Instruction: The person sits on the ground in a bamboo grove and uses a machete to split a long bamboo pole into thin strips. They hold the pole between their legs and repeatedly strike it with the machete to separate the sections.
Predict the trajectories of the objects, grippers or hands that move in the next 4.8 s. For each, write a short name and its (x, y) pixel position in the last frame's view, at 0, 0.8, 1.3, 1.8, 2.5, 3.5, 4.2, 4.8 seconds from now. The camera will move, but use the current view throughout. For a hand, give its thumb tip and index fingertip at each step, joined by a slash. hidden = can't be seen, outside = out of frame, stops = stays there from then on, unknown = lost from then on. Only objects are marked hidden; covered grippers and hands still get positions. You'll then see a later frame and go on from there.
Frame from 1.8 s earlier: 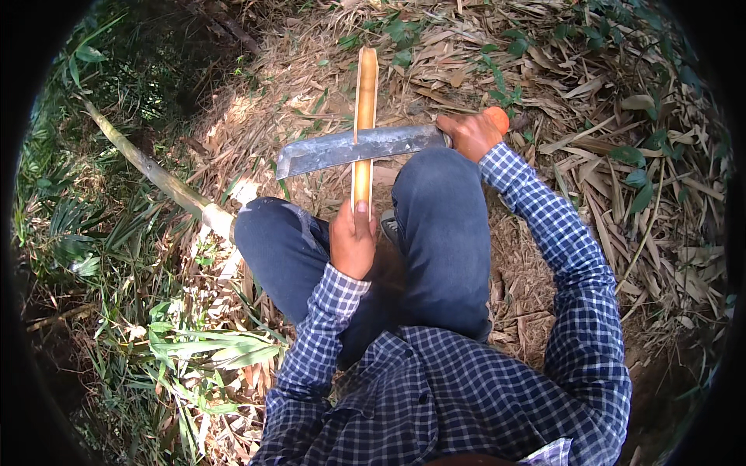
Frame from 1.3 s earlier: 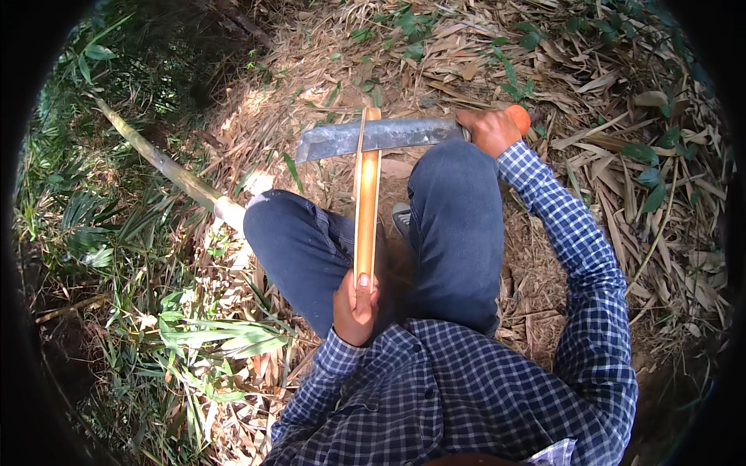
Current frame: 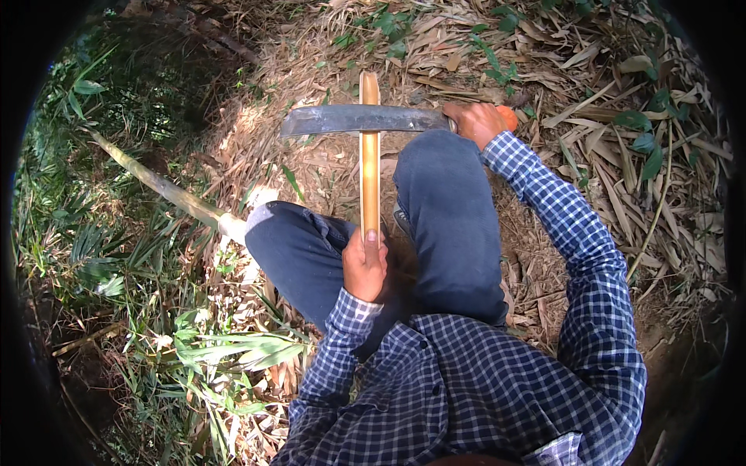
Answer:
machete with orange handle: (399, 118) (385, 125) (383, 122) (381, 128) (397, 119) (380, 125) (391, 118) (383, 124)
short split bamboo strip: (369, 175) (355, 110) (352, 123) (349, 178) (377, 155) (354, 124) (375, 169) (354, 133)
left hand: (372, 225)/(381, 236) (359, 148)/(370, 160) (360, 172)/(371, 184) (359, 238)/(372, 249) (379, 205)/(385, 220) (361, 163)/(372, 179) (376, 221)/(383, 233) (360, 168)/(372, 182)
right hand: (444, 130)/(451, 116) (441, 128)/(435, 117) (437, 132)/(436, 118) (437, 127)/(429, 114) (442, 134)/(447, 119) (428, 130)/(432, 116) (443, 129)/(442, 118) (438, 129)/(433, 117)

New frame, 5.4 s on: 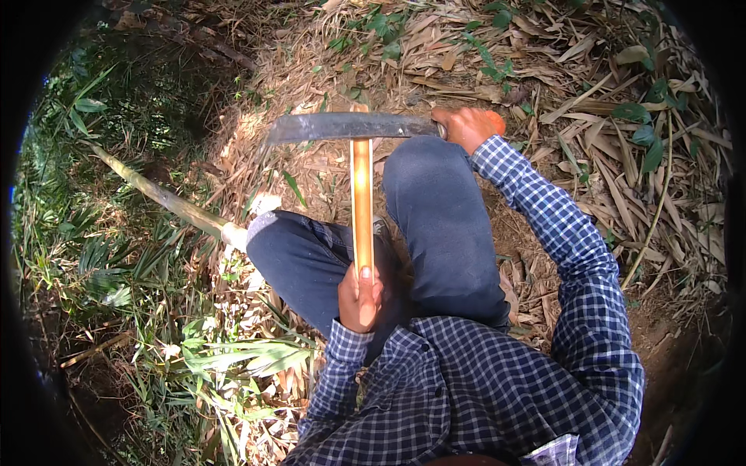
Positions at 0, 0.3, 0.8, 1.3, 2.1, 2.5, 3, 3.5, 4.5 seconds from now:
machete with orange handle: (386, 125) (381, 129) (404, 89) (344, 102) outside (285, 162) (304, 171) (298, 149) (276, 167)
short split bamboo strip: (362, 207) (356, 147) (346, 191) (328, 148) (242, 7) (269, 180) (280, 215) (281, 219) (247, 190)
left hand: (366, 267)/(376, 276) (360, 194)/(368, 208) (342, 245)/(352, 255) (302, 166)/(298, 183) (264, 37)/(284, 46) (282, 185)/(288, 185) (292, 216)/(302, 214) (292, 226)/(302, 225) (253, 199)/(267, 200)
right hand: (432, 137)/(439, 122) (433, 133)/(429, 126) (436, 128)/(438, 104) (387, 123)/(377, 92) (318, 39)/(322, 45) (330, 161)/(333, 146) (354, 162)/(349, 143) (346, 150)/(345, 132) (321, 157)/(313, 140)

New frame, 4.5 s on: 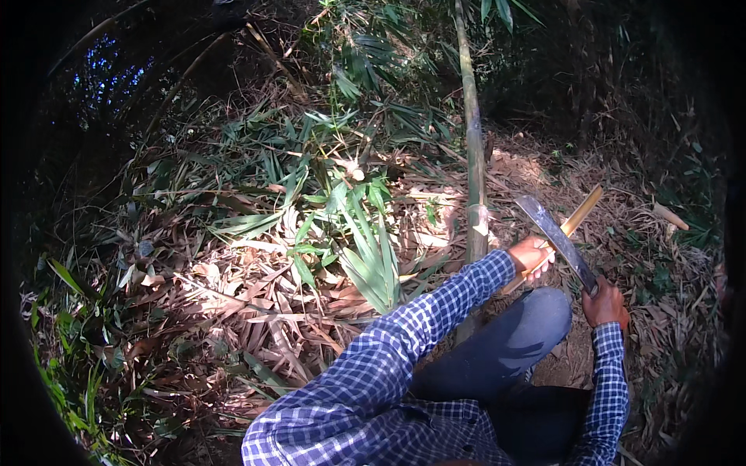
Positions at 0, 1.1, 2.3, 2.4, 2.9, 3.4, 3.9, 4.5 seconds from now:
machete with orange handle: (574, 259) (558, 284) (567, 279) (563, 277) (571, 282) (565, 280) (571, 280) (570, 285)
short split bamboo strip: (556, 241) (514, 288) (500, 292) (518, 270) (512, 306) (552, 267) (524, 273) (514, 299)
left hand: (551, 249)/(550, 261) (491, 308)/(489, 322) (472, 316)/(465, 327) (502, 288)/(496, 303) (480, 328)/(474, 339) (537, 283)/(531, 293) (502, 294)/(496, 306) (483, 323)/(475, 333)
right hand: (589, 297)/(599, 286) (580, 312)/(584, 301) (584, 310)/(592, 304) (583, 308)/(591, 302) (590, 313)/(594, 306) stops

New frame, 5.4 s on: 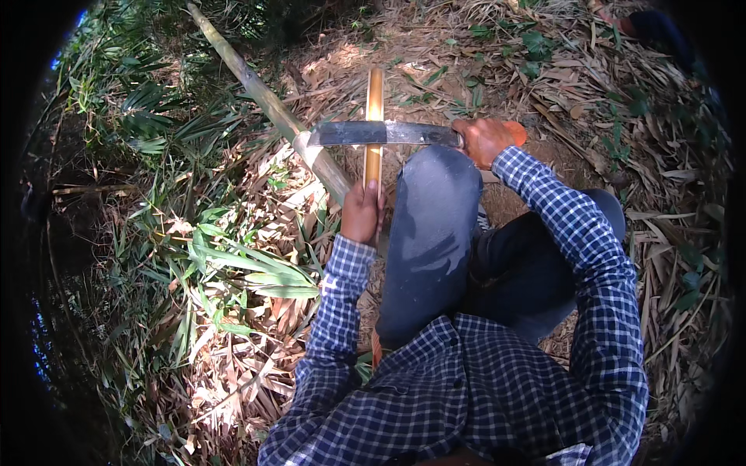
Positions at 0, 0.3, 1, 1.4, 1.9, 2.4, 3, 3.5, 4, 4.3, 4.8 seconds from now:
machete with orange handle: (417, 134) (423, 130) (419, 138) (418, 141) (420, 136) (425, 128) (429, 125) (435, 126) (431, 130) (429, 130) (428, 125)
short split bamboo strip: (373, 148) (383, 151) (377, 134) (371, 166) (373, 136) (381, 162) (394, 145) (392, 177) (389, 162) (386, 161) (373, 180)
left hand: (373, 178)/(380, 192) (385, 188)/(392, 202) (375, 171)/(383, 184) (372, 202)/(381, 213) (377, 165)/(386, 181) (384, 194)/(392, 208) (391, 179)/(397, 193) (385, 218)/(393, 231) (385, 200)/(395, 213) (382, 196)/(389, 218) (374, 215)/(382, 229)
right hand: (456, 149)/(463, 133) (458, 150)/(468, 135) (457, 148)/(460, 129) (458, 146)/(463, 128) (464, 144)/(467, 132) (473, 133)/(471, 125) (476, 131)/(476, 124) (478, 135)/(476, 124) (464, 145)/(471, 127) (463, 142)/(470, 125) (478, 133)/(472, 124)

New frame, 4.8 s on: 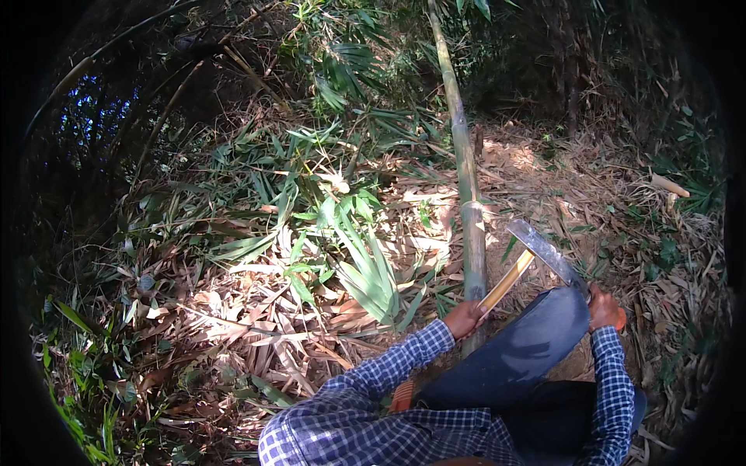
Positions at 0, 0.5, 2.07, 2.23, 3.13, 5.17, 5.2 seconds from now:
machete with orange handle: (564, 269) (571, 270) (565, 273) (563, 277) (554, 257) (563, 268) (562, 268)
short split bamboo strip: (507, 281) (534, 279) (551, 239) (518, 280) (508, 250) (549, 254) (548, 254)
left hand: (488, 305)/(483, 319) (511, 303)/(506, 315) (529, 266)/(522, 281) (500, 298)/(493, 310) (499, 278)/(495, 292) (533, 279)/(530, 283) (533, 279)/(530, 284)
right hand: (591, 300)/(592, 290) (596, 301)/(597, 291) (576, 302)/(586, 294) (572, 305)/(583, 298) (581, 292)/(583, 286) (588, 294)/(591, 289) (588, 295)/(591, 289)

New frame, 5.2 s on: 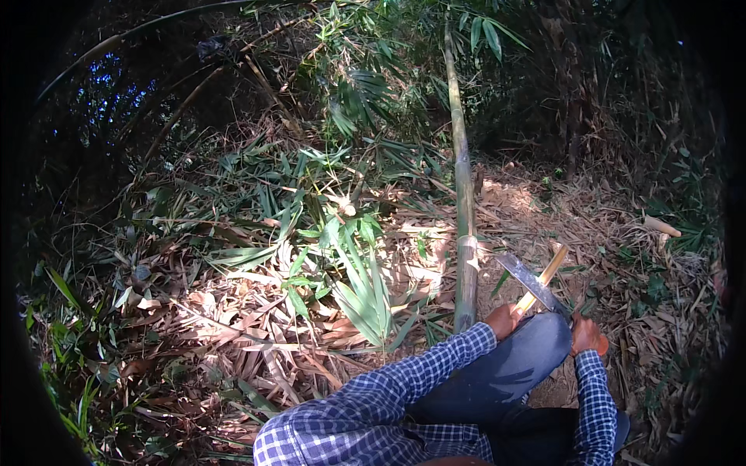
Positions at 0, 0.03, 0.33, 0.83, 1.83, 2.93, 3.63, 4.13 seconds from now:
short split bamboo strip: (537, 287) (537, 287) (536, 285) (533, 288) (502, 317) (533, 274) (530, 269) (486, 303)
left hand: (521, 309)/(518, 314) (521, 309)/(518, 315) (521, 310)/(517, 314) (517, 311)/(514, 320) (477, 338)/(472, 349) (518, 292)/(513, 306) (514, 286)/(509, 304) (464, 321)/(457, 340)
right hand: (573, 325)/(576, 320) (573, 326)/(576, 321) (573, 325)/(576, 321) (569, 328)/(574, 322) (575, 335)/(579, 328) (552, 326)/(562, 316) stops

